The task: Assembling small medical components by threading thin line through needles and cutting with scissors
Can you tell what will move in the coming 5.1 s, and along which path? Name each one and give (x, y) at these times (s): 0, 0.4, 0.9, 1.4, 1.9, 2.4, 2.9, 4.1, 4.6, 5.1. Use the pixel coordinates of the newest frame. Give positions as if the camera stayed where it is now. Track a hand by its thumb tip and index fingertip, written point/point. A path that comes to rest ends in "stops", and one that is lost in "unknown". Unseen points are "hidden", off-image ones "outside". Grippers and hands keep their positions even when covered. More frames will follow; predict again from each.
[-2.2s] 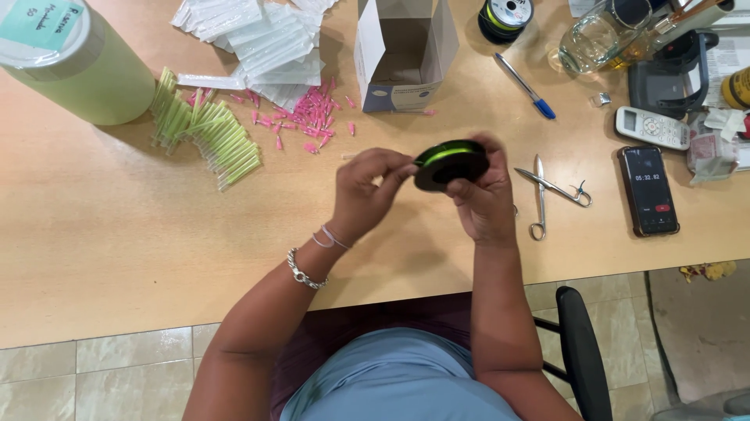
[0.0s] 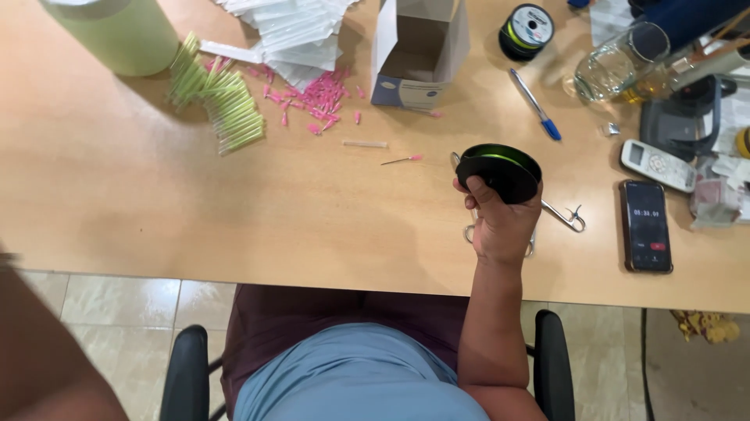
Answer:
black spool of green line: (498, 173) (529, 172) (519, 126) (505, 136) (498, 140) stops
steel scissors: (557, 214) (557, 214) (557, 214) (557, 214) (543, 209) (539, 220) (509, 214) (542, 209) stops
needle with pink hub: (402, 159) (402, 159) (402, 159) (402, 159) (402, 159) (402, 159) (402, 159) (402, 159) (395, 141) (389, 123)
piece of thin green line: hidden hidden hidden hidden hidden hidden hidden (428, 133) (429, 155) (467, 124)
left hand: (40, 142)/(39, 122) (513, 194)/(520, 133) (473, 159)/(467, 157) (465, 160)/(457, 162) (467, 163)/(457, 164) (464, 162)/(460, 161) (465, 162)/(459, 160) (419, 133)/(417, 130) (432, 155)/(431, 148) (413, 153)/(407, 142)
right hand: (469, 174)/(493, 167) (496, 174)/(531, 170) (499, 133)/(537, 123) (489, 137)/(531, 144) (542, 241)/(564, 225) (549, 256)/(556, 241) (512, 229)/(498, 244) (532, 247)/(562, 238) (427, 165)/(427, 141) (477, 105)/(480, 105)

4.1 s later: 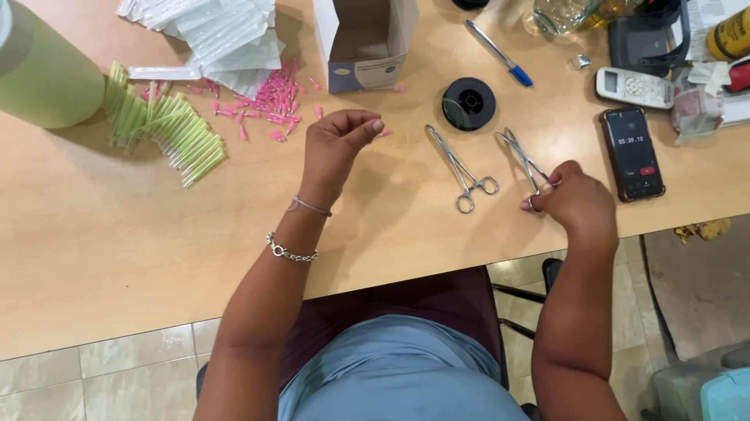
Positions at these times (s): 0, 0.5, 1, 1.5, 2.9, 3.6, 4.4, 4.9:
needle with pink hub: (382, 134) (366, 123) (351, 112) (337, 102) (321, 103) (322, 103) (330, 106) (315, 97)
piece of thin green line: (393, 119) (399, 141) (430, 97) (399, 117) (364, 121) (363, 122) (357, 124) (349, 130)
left hand: (383, 122)/(380, 118) (402, 140)/(399, 133) (383, 138)/(374, 128) (335, 101)/(336, 99) (317, 102)/(317, 93) (321, 104)/(320, 92) (324, 102)/(318, 91) (311, 96)/(308, 87)
right hand: (523, 205)/(550, 189) (399, 152)/(393, 129) (436, 76)/(439, 74) (402, 88)/(407, 88) (375, 119)/(374, 120) (355, 130)/(379, 100) (353, 136)/(373, 124) (358, 150)/(365, 153)

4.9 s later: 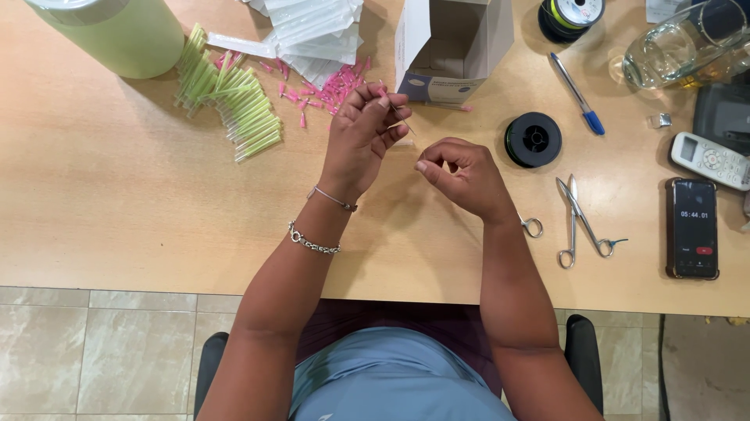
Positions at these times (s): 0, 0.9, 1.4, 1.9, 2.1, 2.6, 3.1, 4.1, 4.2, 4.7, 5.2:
needle with pink hub: (394, 105) (425, 134) (434, 160) (435, 154) (432, 153) (434, 157) (438, 163) stops
piece of thin green line: (414, 143) (428, 167) (428, 186) (420, 188) (409, 203) (472, 127) (466, 130) (457, 128) (458, 128) (453, 136) (450, 141)
left hand: (385, 100)/(383, 91) (422, 130)/(425, 118) (447, 157)/(450, 146) (438, 149)/(438, 136) (434, 145)/(434, 133) (439, 149)/(439, 138) (445, 156)/(445, 144) stops
right hand: (418, 164)/(424, 169) (442, 149)/(439, 135) (447, 135)/(448, 129) (615, 110)/(606, 113) (526, 107)/(535, 110) (498, 110)/(500, 111) (511, 106)/(512, 109) (481, 113)/(481, 117) (482, 111)/(480, 112) (466, 124)/(466, 121) (457, 131)/(458, 128)

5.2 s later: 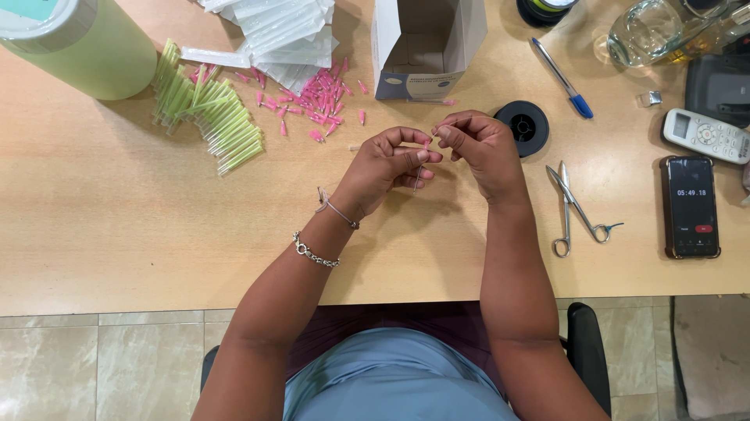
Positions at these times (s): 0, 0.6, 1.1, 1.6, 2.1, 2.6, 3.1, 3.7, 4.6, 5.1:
curved steel forceps: (489, 179) (489, 179) (498, 204) (480, 228) (418, 197) (424, 185) (430, 185) stops
needle with pink hub: (422, 161) (374, 126) (429, 134) (431, 135) (439, 141) (440, 137) (443, 137) (443, 136) (436, 143) (448, 144)
piece of thin green line: (434, 139) (406, 120) (381, 101) (393, 98) (399, 107) (400, 105) (405, 105) (403, 105) (404, 113) (396, 103)
left hand: (428, 153)/(429, 140) (366, 113)/(364, 105) (407, 135)/(396, 126) (410, 136)/(400, 129) (417, 144)/(406, 135) (419, 143)/(412, 134) (421, 140)/(423, 143) (421, 140)/(424, 140) (420, 145)/(424, 149) (423, 146)/(425, 151)
right hand: (439, 128)/(441, 125) (521, 172)/(519, 147) (499, 241)/(521, 211) (431, 258)/(456, 228) (389, 236)/(402, 224) (397, 219)/(414, 222) (401, 219)/(420, 225) (403, 217)/(422, 224) (434, 221)/(428, 240) (402, 218)/(427, 228)

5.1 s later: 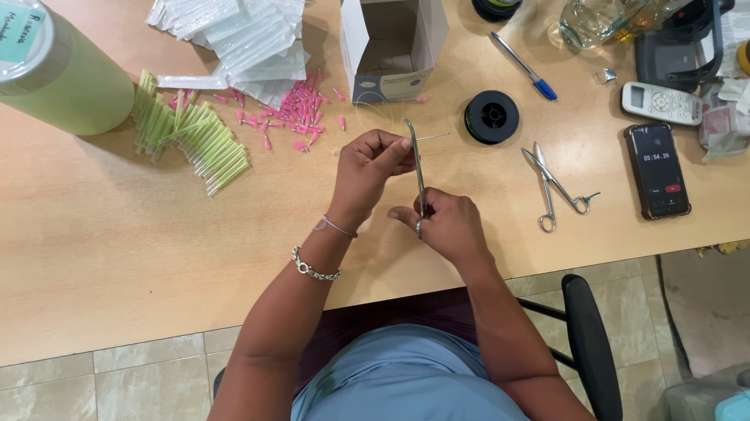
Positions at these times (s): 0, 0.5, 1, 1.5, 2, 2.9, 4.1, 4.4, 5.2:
curved steel forceps: (420, 178) (437, 193) (475, 189) (469, 180) (477, 169) stops
needle with pink hub: (429, 138) (419, 139) (410, 116) (429, 126) (446, 150) hidden (388, 141) (390, 134) (407, 153)
piece of thin green line: (375, 105) (383, 101) (369, 98) (374, 97) (388, 107) hidden (397, 107) (404, 107) (419, 105)
left hand: (406, 143)/(408, 147) (408, 143)/(412, 144) (394, 132)/(399, 132) (407, 142)/(413, 141) (422, 157)/(425, 160) (174, 103)/(177, 97) (382, 145)/(382, 143) (391, 143)/(390, 139) (406, 156)/(408, 150)
right hand: (394, 215)/(420, 221) (405, 243)/(413, 224) (478, 215)/(495, 192) (487, 201)/(487, 185) (431, 157)/(433, 152) (580, 80)/(582, 78) (391, 137)/(396, 136) (413, 122)/(414, 120) (414, 135)/(414, 135)

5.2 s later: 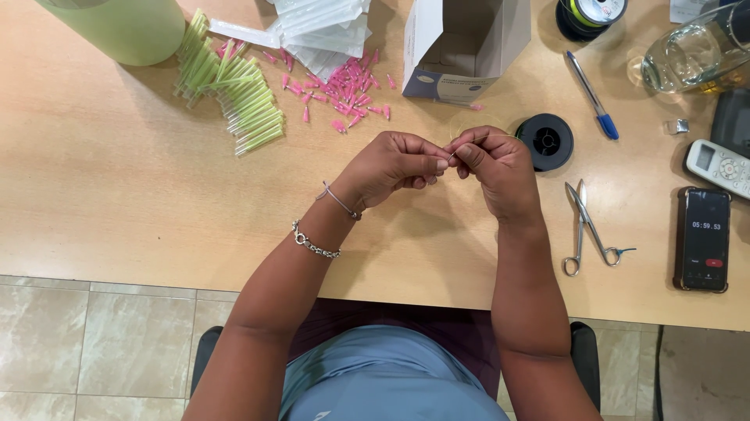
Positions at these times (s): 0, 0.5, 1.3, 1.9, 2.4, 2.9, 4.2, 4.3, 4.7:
curved steel forceps: (542, 225) (542, 225) (542, 225) (542, 225) (542, 225) (542, 225) (486, 228) (483, 218) (485, 210)
needle with pink hub: (445, 163) (440, 170) (441, 168) (438, 169) (440, 169) (440, 167) (473, 172) (478, 186) (481, 192)
piece of thin green line: (471, 116) (472, 118) (472, 118) (470, 118) (471, 118) (473, 121) (474, 130) (491, 149) (495, 176)
left hand: (444, 166)/(448, 159) (444, 165)/(447, 158) (443, 170)/(446, 159) (443, 164)/(445, 155) (446, 166)/(446, 158) (444, 161)/(446, 155) (469, 183)/(472, 164) (475, 193)/(479, 175) (471, 200)/(479, 189)
right hand: (458, 146)/(457, 145) (458, 148)/(454, 144) (458, 146)/(457, 149) (459, 143)/(456, 146) (456, 147)/(455, 148) (465, 155)/(460, 145) (481, 306)/(435, 257) (483, 297)/(430, 252) (493, 301)/(437, 253)

